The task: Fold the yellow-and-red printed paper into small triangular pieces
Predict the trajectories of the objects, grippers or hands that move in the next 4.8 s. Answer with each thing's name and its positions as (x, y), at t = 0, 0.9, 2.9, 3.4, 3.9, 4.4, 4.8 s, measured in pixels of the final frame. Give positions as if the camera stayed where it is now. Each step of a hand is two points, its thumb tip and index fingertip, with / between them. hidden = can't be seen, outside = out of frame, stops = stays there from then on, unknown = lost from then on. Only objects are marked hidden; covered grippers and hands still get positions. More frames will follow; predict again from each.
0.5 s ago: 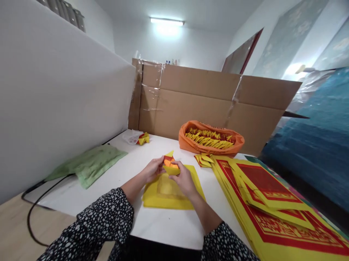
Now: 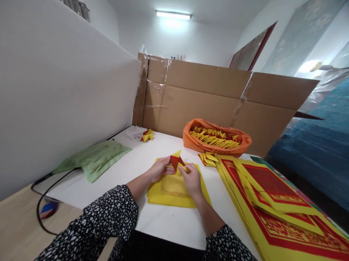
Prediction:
yellow-and-red folded paper piece: (176, 161) (176, 166) (174, 168) hidden hidden hidden (198, 164)
yellow folded paper with red foil center: hidden hidden (124, 159) (117, 169) (166, 156) (174, 162) (172, 165)
left hand: (173, 155)/(177, 160) (173, 171)/(182, 159) unknown
right hand: (180, 166)/(183, 173) (180, 165)/(179, 162) (172, 167)/(176, 160) (107, 186)/(112, 171) (164, 161)/(165, 159) (187, 170)/(188, 162) (176, 170)/(174, 165)

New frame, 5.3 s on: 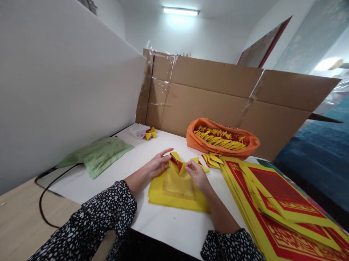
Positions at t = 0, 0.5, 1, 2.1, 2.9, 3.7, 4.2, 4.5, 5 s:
yellow folded paper with red foil center: (177, 164) (176, 160) (176, 153) (174, 175) (177, 172) (178, 171) (177, 170) (177, 171) (177, 174)
left hand: (172, 157)/(174, 149) (169, 160)/(170, 148) (168, 152)/(168, 146) (178, 191)/(182, 190) (182, 178)/(186, 172) (181, 177)/(189, 174) (177, 179)/(188, 176) (182, 178)/(187, 175) (177, 183)/(184, 181)
right hand: (185, 167)/(186, 169) (188, 165)/(188, 167) (192, 161)/(191, 160) (189, 196)/(185, 191) (200, 187)/(198, 181) (200, 191)/(198, 184) (195, 199)/(186, 188) (178, 205)/(183, 185) (171, 204)/(182, 184)

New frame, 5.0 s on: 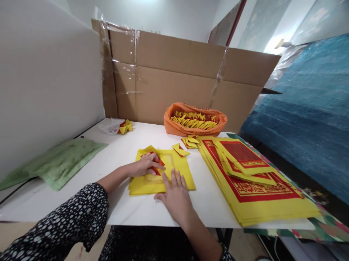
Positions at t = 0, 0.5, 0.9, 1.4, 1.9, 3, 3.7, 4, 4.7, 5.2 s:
yellow folded paper with red foil center: (157, 165) (153, 164) (157, 166) (155, 168) (156, 168) (149, 166) (162, 171) (162, 171) (163, 174) (164, 175)
left hand: (157, 173)/(164, 170) (153, 156)/(158, 149) (155, 168)/(158, 162) (144, 156)/(149, 155) (149, 159)/(152, 158) (141, 161)/(146, 154) (156, 175)/(156, 171) (156, 179)/(158, 169) (150, 175)/(149, 175) (151, 175)/(150, 174)
right hand: (154, 194)/(162, 173) (149, 196)/(156, 173) (152, 196)/(158, 175) (165, 175)/(167, 171) (166, 173)/(167, 162) (154, 157)/(154, 157) (161, 158)/(161, 153) (159, 160)/(161, 151) (162, 168)/(157, 170) (164, 169)/(158, 173)

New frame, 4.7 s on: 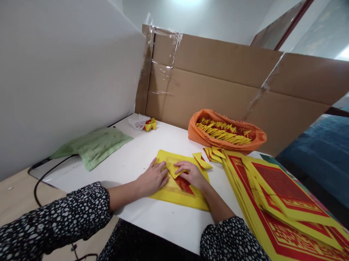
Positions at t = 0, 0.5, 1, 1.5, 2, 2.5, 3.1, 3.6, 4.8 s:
yellow folded paper with red foil center: (182, 181) (182, 182) (182, 182) (183, 180) (185, 179) (183, 173) (183, 175) (178, 172) (183, 174)
left hand: (169, 177)/(167, 177) (169, 177)/(168, 176) (171, 179)/(172, 171) (177, 171)/(172, 170) (176, 188)/(184, 175) (178, 164)/(178, 164) (190, 171)/(189, 170) unknown
right hand: (181, 173)/(176, 174) (182, 174)/(176, 177) (182, 176)/(176, 178) (185, 175)/(183, 167) (194, 192)/(189, 183) (202, 178)/(196, 166) (183, 185)/(182, 185) (180, 183)/(178, 182) (191, 173)/(188, 173)

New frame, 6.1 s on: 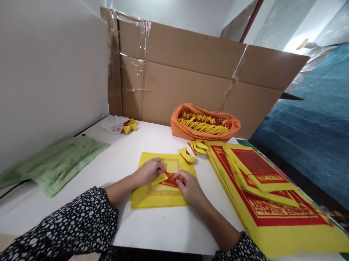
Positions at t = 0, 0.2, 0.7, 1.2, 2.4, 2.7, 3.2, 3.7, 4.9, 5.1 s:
yellow folded paper with red foil center: (168, 179) (168, 180) (170, 179) (172, 182) (172, 151) (169, 150) (171, 165) (162, 153) (166, 180) (166, 175)
left hand: (161, 170)/(164, 174) (161, 171)/(164, 175) (161, 171)/(168, 172) (159, 184)/(171, 180) (174, 153)/(165, 152) (169, 156)/(162, 156) (170, 164)/(165, 158) (166, 156)/(160, 158) (163, 193)/(164, 194) (162, 187)/(162, 190)
right hand: (178, 180)/(174, 180) (178, 180)/(174, 180) (179, 179)/(172, 174) (183, 185)/(176, 175) (171, 169)/(175, 158) (172, 168)/(170, 165) (179, 158)/(180, 151) (172, 161)/(171, 149) (178, 208)/(164, 189) (167, 205)/(164, 185)

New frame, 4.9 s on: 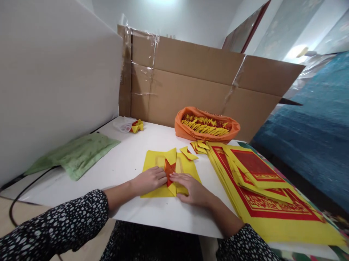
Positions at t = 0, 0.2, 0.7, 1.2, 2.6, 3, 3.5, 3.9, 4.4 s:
yellow folded paper with red foil center: (171, 171) (171, 168) (171, 163) (172, 163) (172, 164) (172, 162) (172, 161) (172, 161) (173, 166)
left hand: (168, 182)/(168, 183) (166, 177)/(166, 180) (170, 172)/(167, 170) (170, 175)/(165, 172) (169, 174)/(175, 166) (172, 185)/(181, 173) (177, 188)/(179, 177) (176, 193)/(179, 183) (169, 159)/(174, 157)
right hand: (180, 195)/(169, 178) (171, 192)/(168, 176) (172, 170)/(177, 173) (173, 174)/(177, 176) (173, 189)/(168, 176) (179, 172)/(176, 169) (175, 162)/(179, 153) (173, 167)/(177, 154) (176, 161)/(175, 163)

